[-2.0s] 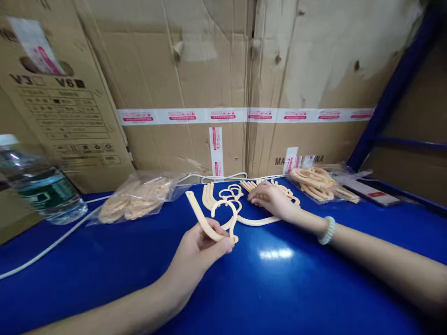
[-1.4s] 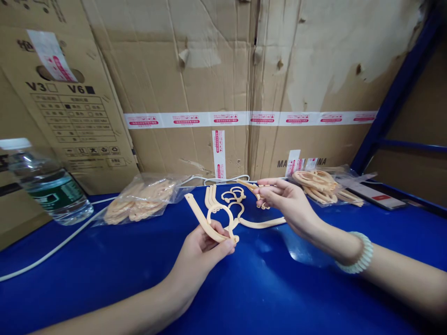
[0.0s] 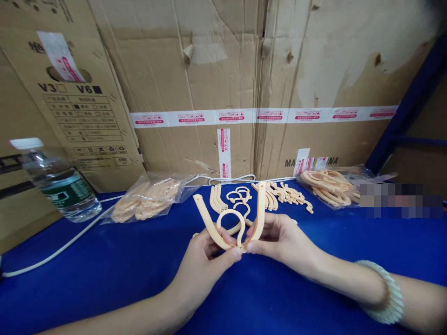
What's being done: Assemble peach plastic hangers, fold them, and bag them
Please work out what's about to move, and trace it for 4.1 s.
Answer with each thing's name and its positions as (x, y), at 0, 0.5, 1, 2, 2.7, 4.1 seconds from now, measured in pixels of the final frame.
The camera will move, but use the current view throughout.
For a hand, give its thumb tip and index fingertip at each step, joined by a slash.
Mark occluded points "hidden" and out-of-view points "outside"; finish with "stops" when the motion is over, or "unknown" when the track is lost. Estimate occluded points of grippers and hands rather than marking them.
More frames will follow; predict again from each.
peach hanger arm with hook: (215, 234) (216, 214) (226, 237) (229, 232) (233, 238) (228, 227)
peach hanger arm: (260, 221) (270, 211) (272, 231) (274, 232) (277, 237) (272, 224)
left hand: (245, 252)/(230, 245) (219, 208)/(211, 206) (203, 236)/(202, 238) (218, 230)/(224, 230) (218, 234)/(223, 239) (210, 225)/(212, 224)
right hand: (243, 260)/(249, 240) (279, 211)/(278, 207) (286, 232)/(287, 228) (288, 236)/(290, 229) (293, 240)/(294, 232) (293, 226)/(295, 219)

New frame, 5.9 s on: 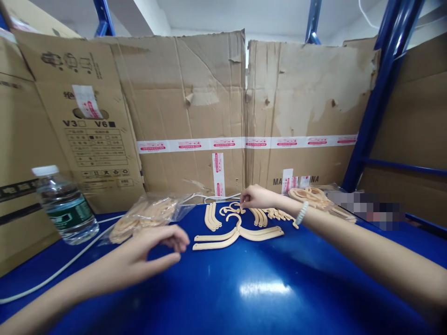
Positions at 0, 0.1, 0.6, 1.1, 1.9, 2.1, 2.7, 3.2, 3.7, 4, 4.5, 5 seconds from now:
peach hanger arm: (207, 219) (207, 219) (208, 218) (206, 221) (223, 239) (215, 245) (210, 259) (210, 263) (211, 262) (212, 258) (215, 250) (214, 251)
peach hanger hook: (235, 208) (235, 208) (234, 207) (231, 197) (243, 222) (241, 226) (239, 231) (238, 232) (240, 233) (241, 233) (237, 231) (230, 232)
left hand: (181, 247)/(189, 243) (191, 236)/(201, 233) (211, 228)/(213, 225) (210, 228)/(212, 226) (232, 256)/(226, 228) (233, 258)/(225, 251) (232, 263)/(220, 272) (234, 267)/(219, 280) (236, 271)/(222, 276) (238, 270)/(225, 268) (235, 259)/(226, 249) (242, 264)/(230, 260)
right hand: (239, 207)/(240, 205) (234, 208)/(234, 205) (229, 206)/(230, 203) (235, 205)/(236, 208) (240, 250)/(241, 250) (240, 252)/(239, 253) (240, 255)/(241, 260) (240, 257)/(245, 260) (237, 260)/(243, 260) (238, 263)/(243, 261) (236, 260)/(240, 257) (254, 214)/(251, 218)

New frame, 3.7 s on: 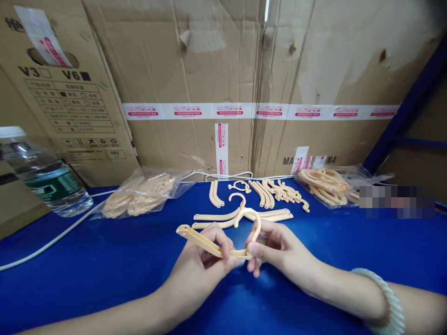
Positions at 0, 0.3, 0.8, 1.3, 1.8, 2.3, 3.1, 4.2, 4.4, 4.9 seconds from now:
peach hanger arm: (211, 247) (212, 242) (215, 232) (214, 234) (216, 235) (210, 231) (209, 234) (216, 229) (213, 226) (210, 206)
peach hanger hook: (256, 223) (257, 223) (253, 222) (241, 221) (238, 221) (234, 220) (227, 232) (237, 226) (239, 215) (242, 187)
peach hanger arm: (260, 194) (260, 194) (260, 194) (260, 194) (258, 188) (261, 187) (262, 215) (259, 221) (267, 216) (267, 213)
left hand: (240, 257)/(223, 261) (242, 256)/(227, 252) (239, 244)/(228, 231) (248, 251)/(233, 244) (249, 251)/(235, 242) (246, 246)/(233, 238) (246, 252)/(236, 245) (244, 257)/(231, 245) (242, 247)/(228, 239) (204, 203)/(199, 198)
right hand: (243, 248)/(248, 245) (243, 251)/(248, 247) (241, 247)/(245, 241) (264, 195)/(259, 199) (260, 204)/(257, 207) (281, 179)/(274, 181) (248, 243)/(245, 214) (241, 257)/(251, 244) (245, 248)/(253, 237) (277, 216)/(276, 214)

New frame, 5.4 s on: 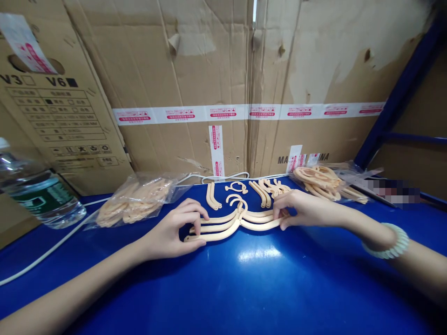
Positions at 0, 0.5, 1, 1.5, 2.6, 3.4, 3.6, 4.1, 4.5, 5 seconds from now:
left hand: (203, 237)/(197, 238) (207, 237)/(203, 239) (208, 235)/(203, 242) (205, 235)/(205, 241) (195, 220)/(206, 224) (195, 218)/(206, 224) (196, 219)/(206, 225) (193, 219)/(205, 226) (192, 220)/(205, 225) (199, 210)/(216, 208)
right hand: (277, 228)/(279, 225) (277, 228)/(279, 227) (278, 226)/(280, 226) (278, 227)/(282, 225) (273, 198)/(274, 199) (274, 197)/(278, 202) (274, 197)/(278, 202) (272, 198)/(279, 205) (273, 195)/(279, 203) (259, 191)/(257, 194)

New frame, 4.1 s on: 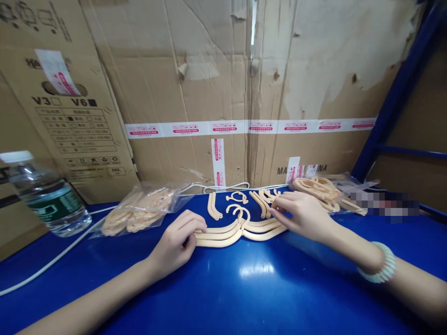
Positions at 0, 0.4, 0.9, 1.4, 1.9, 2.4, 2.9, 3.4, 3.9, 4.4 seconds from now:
peach hanger arm: (210, 207) (210, 207) (210, 207) (212, 207) (212, 202) (227, 208) (228, 235) (210, 244) (210, 258) (210, 257)
peach hanger hook: (237, 196) (237, 196) (237, 196) (240, 196) (236, 185) (250, 212) (247, 233) (259, 223) (257, 226) (256, 226)
left hand: (195, 228)/(207, 236) (195, 229)/(207, 235) (201, 219)/(217, 218) (210, 212)/(215, 214) (212, 208)/(218, 214) (220, 228)/(232, 233) (235, 253)/(227, 216) (233, 253)/(222, 256) (233, 256)/(225, 267) (232, 255)/(224, 268)
right hand: (271, 209)/(279, 216) (272, 206)/(278, 214) (259, 201)/(257, 204) (242, 203)/(241, 200) (239, 191)/(239, 192) (248, 233)/(250, 227) (249, 242)/(247, 240) (250, 243)/(255, 234) (247, 246)/(244, 249) (248, 244)/(245, 248)

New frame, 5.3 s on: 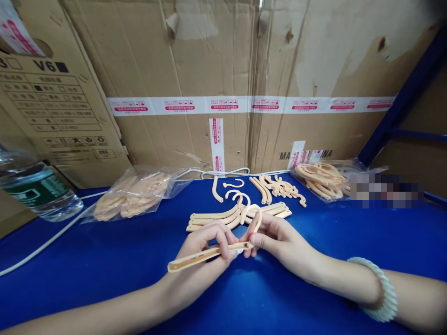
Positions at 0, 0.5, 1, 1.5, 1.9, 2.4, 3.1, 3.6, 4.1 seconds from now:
peach hanger arm: (210, 253) (210, 251) (216, 228) (213, 227) stops
peach hanger hook: (257, 221) (256, 223) (253, 220) (246, 217) (239, 209) (238, 209) (235, 210) (229, 220) (227, 231)
peach hanger arm: (261, 190) (261, 190) (261, 190) (261, 190) (261, 190) (261, 187) (246, 204) (238, 206) (259, 215)
left hand: (235, 250)/(226, 262) (238, 251)/(225, 263) (240, 247)/(228, 234) (245, 249)/(223, 230) (239, 239)/(221, 225) (238, 239)/(222, 227) (238, 240)/(220, 226) (242, 245)/(224, 234) (243, 252)/(226, 235)
right hand: (247, 236)/(250, 237) (242, 241)/(250, 240) (238, 242)/(247, 243) (241, 234)/(242, 238) (265, 195)/(261, 194) (261, 187)/(257, 189) (269, 196)/(264, 198) (255, 226)/(250, 212) (247, 242)/(248, 228)

